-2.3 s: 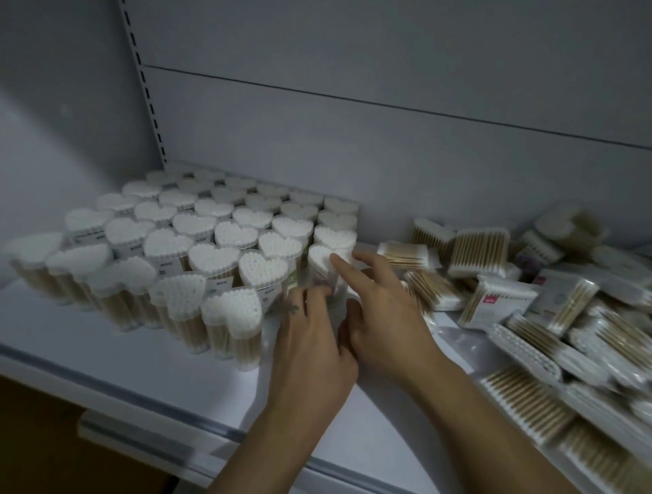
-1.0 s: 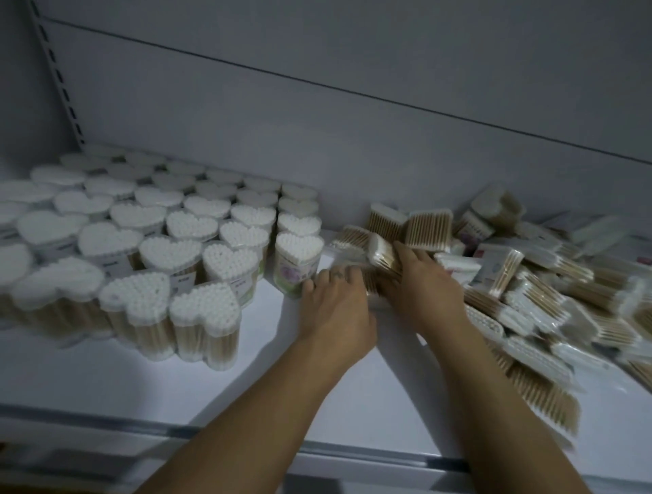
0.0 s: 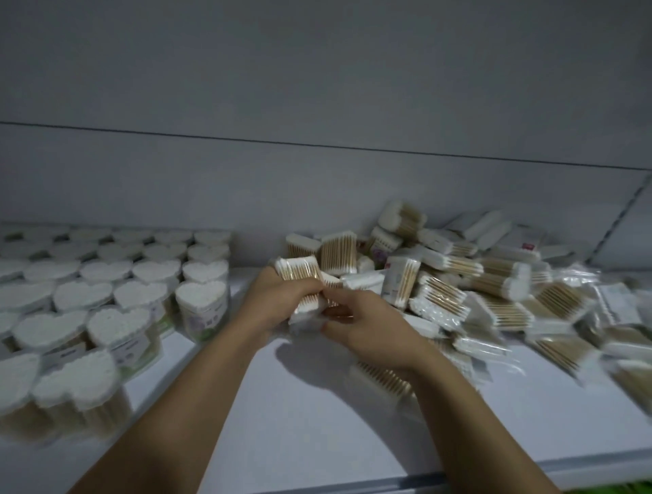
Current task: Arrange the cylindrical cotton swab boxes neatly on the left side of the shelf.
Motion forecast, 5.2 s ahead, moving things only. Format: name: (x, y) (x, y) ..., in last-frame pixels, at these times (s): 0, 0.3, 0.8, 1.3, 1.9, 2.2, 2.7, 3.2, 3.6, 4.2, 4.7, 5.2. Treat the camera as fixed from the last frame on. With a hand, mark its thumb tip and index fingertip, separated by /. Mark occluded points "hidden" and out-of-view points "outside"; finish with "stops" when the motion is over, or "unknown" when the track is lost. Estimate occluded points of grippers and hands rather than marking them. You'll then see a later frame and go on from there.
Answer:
flat bagged cotton swab packs: (300, 279) (370, 213) (527, 160) (486, 199) stops
heart-shaped cotton swab box: (401, 219) (403, 219) (406, 219) (408, 219) (398, 203) (341, 233) (201, 317) (196, 340) (193, 339) (194, 339) (191, 330) (191, 330)
left hand: (322, 287)/(321, 278) (396, 204)/(379, 193) (491, 181)/(463, 177) (431, 218)/(403, 193) (420, 179)/(395, 198) (361, 160)/(347, 238) (214, 336)/(207, 278) (203, 357)/(197, 303) (185, 352)/(200, 305) (234, 309)/(225, 275) (464, 288)/(455, 263) (517, 301)/(516, 259)
right hand: (317, 327)/(308, 308) (407, 237)/(414, 210) (532, 167)/(558, 147) (533, 217)/(548, 208) (465, 239)/(468, 177) (364, 255)/(369, 220) (201, 349)/(208, 315) (224, 389)/(213, 349) (214, 370)/(214, 291) (255, 344)/(254, 277) (489, 282)/(493, 237) (512, 299)/(516, 256)

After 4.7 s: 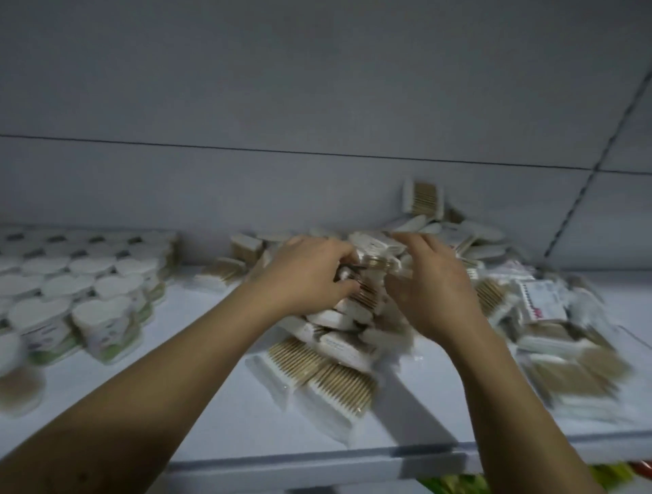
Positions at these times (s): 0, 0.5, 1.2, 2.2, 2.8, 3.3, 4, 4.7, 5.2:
heart-shaped cotton swab box: (424, 276) (425, 277) (379, 244) (59, 377) (68, 368) (69, 365) (64, 368) (50, 370) (57, 368)
left hand: (361, 279)/(359, 257) (426, 295)/(428, 254) (416, 246)/(377, 213) outside (22, 356)/(21, 329) (59, 346)/(74, 296) outside/(10, 330) outside/(7, 310) (165, 297)/(174, 268)
right hand: (386, 274)/(394, 232) (424, 293)/(432, 251) (408, 262)/(410, 228) (50, 400)/(40, 337) (72, 392)/(69, 339) (45, 397)/(85, 312) (59, 387)/(51, 342) (31, 385)/(47, 323) (152, 339)/(172, 278)

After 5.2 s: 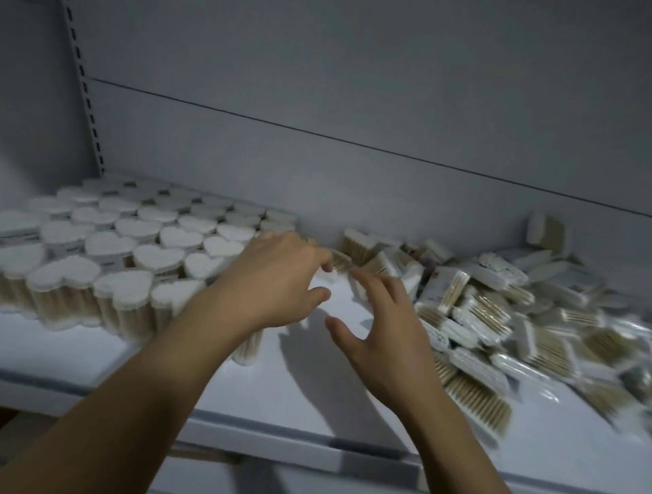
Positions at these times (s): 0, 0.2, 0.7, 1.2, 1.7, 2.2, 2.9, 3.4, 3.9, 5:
flat cotton swab pack: hidden hidden (426, 257) (403, 249) (395, 253) (426, 224) hidden hidden hidden hidden
heart-shaped cotton swab box: hidden hidden hidden hidden hidden hidden (357, 220) (332, 221) (310, 231) (313, 229)
left hand: (339, 281)/(341, 255) (362, 274)/(351, 252) (400, 288)/(354, 242) (387, 257)/(362, 248) (384, 265)/(364, 240) (412, 284)/(398, 266) (373, 231)/(359, 219) (362, 274)/(357, 247) (353, 266)/(344, 256) (387, 247)/(378, 245)
right hand: (327, 318)/(347, 264) (373, 298)/(381, 260) (423, 263)/(422, 243) (409, 248)/(407, 234) (393, 252)/(405, 243) (434, 210)/(433, 203) (369, 222)/(356, 192) (327, 215)/(330, 190) (313, 248)/(319, 227) (441, 238)/(434, 220)

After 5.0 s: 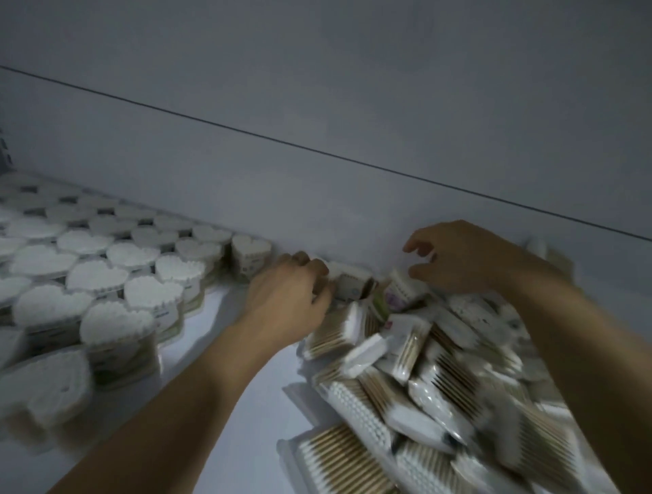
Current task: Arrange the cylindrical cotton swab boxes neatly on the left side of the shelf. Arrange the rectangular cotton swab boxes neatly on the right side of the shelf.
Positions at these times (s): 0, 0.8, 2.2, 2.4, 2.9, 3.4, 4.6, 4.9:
heart-shaped cotton swab box: (398, 293) (375, 231) (238, 276) stops
flat bagged cotton swab packs: hidden hidden hidden hidden (479, 325) (503, 324) (596, 324) (493, 335)
left hand: (330, 280)/(324, 275) (351, 284)/(321, 218) (271, 334)/(255, 320) (285, 332)/(274, 319) (461, 372)/(449, 294) (455, 357)/(452, 284) (480, 228)/(477, 228) (466, 251)/(476, 242)
right hand: (404, 271)/(399, 245) (366, 219)/(384, 189) (225, 285)/(246, 256) (252, 279)/(264, 237) (467, 318)/(470, 280) (496, 332)/(511, 296) (574, 322)/(612, 291) (492, 358)/(504, 302)

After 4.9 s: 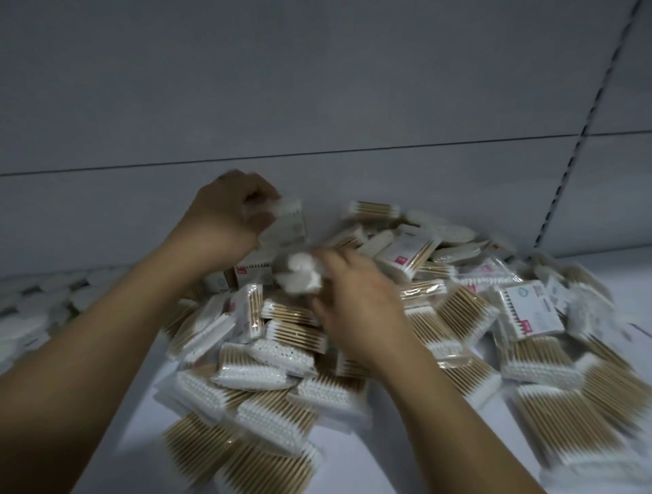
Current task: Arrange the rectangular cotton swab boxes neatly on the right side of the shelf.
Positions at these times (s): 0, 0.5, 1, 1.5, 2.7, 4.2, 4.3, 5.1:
flat bagged cotton swab packs: (301, 274) (298, 289) hidden hidden hidden hidden hidden hidden
flat cotton swab pack: (279, 224) (272, 255) (272, 255) (272, 255) hidden hidden hidden hidden
flat cotton swab pack with red logo: hidden hidden hidden hidden (94, 333) (81, 295) (83, 299) (109, 294)
left hand: (269, 210)/(276, 199) (245, 227)/(247, 218) (229, 277)/(202, 263) (241, 284)/(224, 277) (166, 326)/(141, 322) (144, 282)/(135, 288) (134, 282)/(130, 288) (169, 329)/(161, 331)
right hand: (313, 293)/(310, 242) (272, 309)/(299, 256) (264, 311)/(275, 249) (248, 319)/(263, 258) (160, 320)/(167, 312) (152, 285)/(142, 270) (154, 280)/(151, 264) (158, 267)/(155, 259)

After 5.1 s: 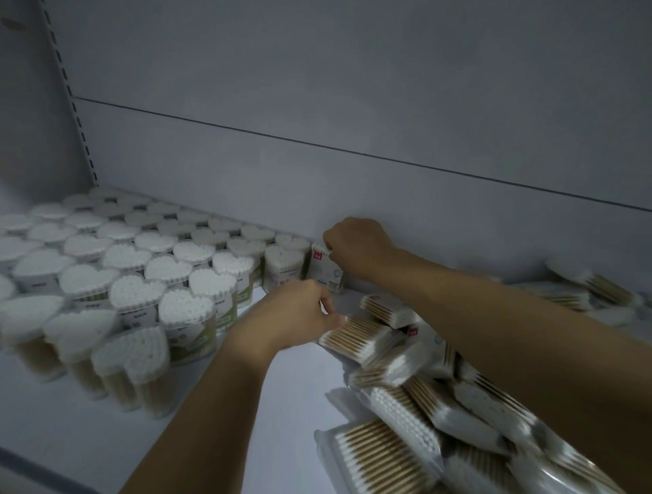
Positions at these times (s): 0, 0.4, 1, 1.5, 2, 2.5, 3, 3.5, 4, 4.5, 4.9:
flat cotton swab pack with red logo: (390, 310) (379, 312) (359, 277) (323, 269) stops
flat cotton swab pack with red logo: (357, 338) (360, 338) (362, 327) (369, 327) (368, 326) (371, 329) (348, 266) (354, 277) (362, 291) (326, 288) (324, 285)
left hand: (348, 317)/(336, 314) (347, 359)/(366, 320) (344, 281)/(340, 288) (376, 333)/(359, 320) (334, 297)/(335, 286) (363, 359)/(380, 307) (380, 290)/(327, 244) (331, 258)/(328, 251) (321, 300)/(302, 294) (320, 298)/(301, 300) (327, 299)/(317, 288)
right hand: (337, 251)/(335, 243) (375, 319)/(356, 295) (366, 258)/(373, 249) (334, 253)/(342, 250) (328, 266)/(337, 251) (386, 321)/(372, 283) (362, 262)/(372, 251) (361, 262)/(367, 251) (362, 263)/(361, 269) (350, 260)/(347, 260) (343, 257)/(346, 256)

